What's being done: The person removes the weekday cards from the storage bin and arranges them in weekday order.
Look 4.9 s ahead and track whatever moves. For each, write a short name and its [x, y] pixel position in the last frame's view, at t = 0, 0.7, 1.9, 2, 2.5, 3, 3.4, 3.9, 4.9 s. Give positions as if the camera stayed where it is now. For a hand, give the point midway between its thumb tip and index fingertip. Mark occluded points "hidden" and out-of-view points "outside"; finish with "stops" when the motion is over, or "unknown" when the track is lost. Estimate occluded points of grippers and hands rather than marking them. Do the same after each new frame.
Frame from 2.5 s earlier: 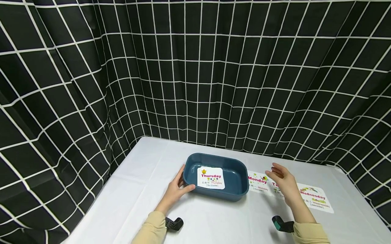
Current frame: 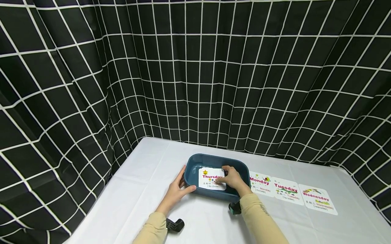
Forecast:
Thursday flashcard: [212, 179] [213, 182] [212, 182] [212, 181] [213, 183] [213, 183] [213, 183] [214, 181] [224, 171]
right hand: [223, 174] [223, 181] [223, 182] [223, 182] [224, 183] [224, 182] [225, 183] [227, 180] [239, 163]

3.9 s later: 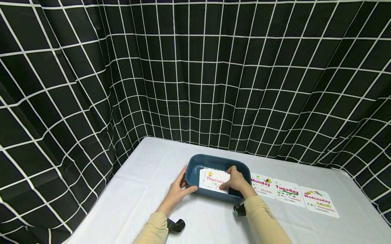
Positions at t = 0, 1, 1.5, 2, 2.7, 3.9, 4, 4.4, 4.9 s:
Thursday flashcard: [216, 182] [225, 171] [241, 177] [264, 187] [268, 207] [263, 211] stops
right hand: [228, 181] [240, 164] [257, 171] [281, 184] [281, 198] [277, 204] stops

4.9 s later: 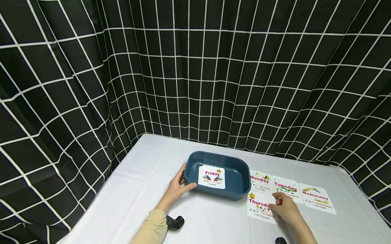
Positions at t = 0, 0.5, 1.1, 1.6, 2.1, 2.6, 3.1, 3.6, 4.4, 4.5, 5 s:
right hand: [276, 201] [277, 200] [269, 181] [254, 169] [240, 163] [232, 164] [225, 164] [223, 166] [222, 172] [222, 173] [223, 175]

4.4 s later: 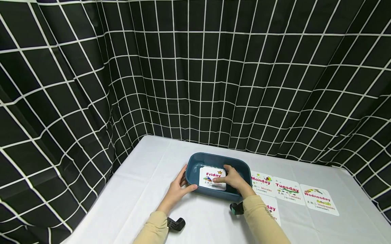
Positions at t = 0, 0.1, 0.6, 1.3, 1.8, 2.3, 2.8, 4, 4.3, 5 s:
Friday flashcard: [213, 178] [213, 178] [213, 178] [213, 180] [214, 180] [216, 180] [217, 179] [219, 175] [227, 174] [261, 188]
right hand: [223, 173] [222, 174] [224, 177] [224, 180] [226, 180] [227, 180] [230, 178] [232, 168] [242, 168] [277, 183]

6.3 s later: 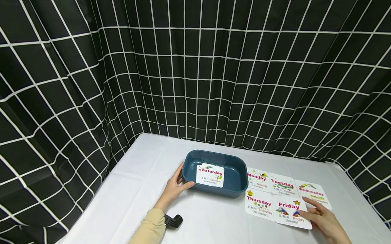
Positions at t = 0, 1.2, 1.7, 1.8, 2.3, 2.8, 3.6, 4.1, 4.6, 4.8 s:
right hand: [302, 203] [305, 209] [305, 210] [305, 209] [305, 210] [305, 211] [296, 190] [268, 170] [245, 165] [238, 163]

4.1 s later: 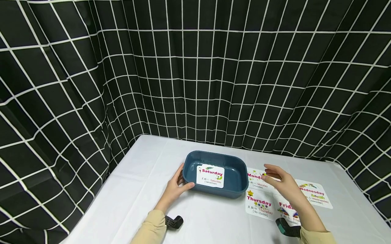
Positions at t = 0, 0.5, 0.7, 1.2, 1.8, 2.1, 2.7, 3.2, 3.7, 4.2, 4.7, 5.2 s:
Saturday flashcard: [210, 176] [210, 176] [210, 176] [210, 176] [210, 176] [210, 176] [210, 176] [211, 176] [212, 176] [213, 176] [214, 173] [217, 170]
right hand: [267, 170] [245, 165] [238, 163] [225, 162] [223, 164] [223, 164] [222, 170] [222, 174] [223, 176] [224, 176] [226, 169] [228, 165]

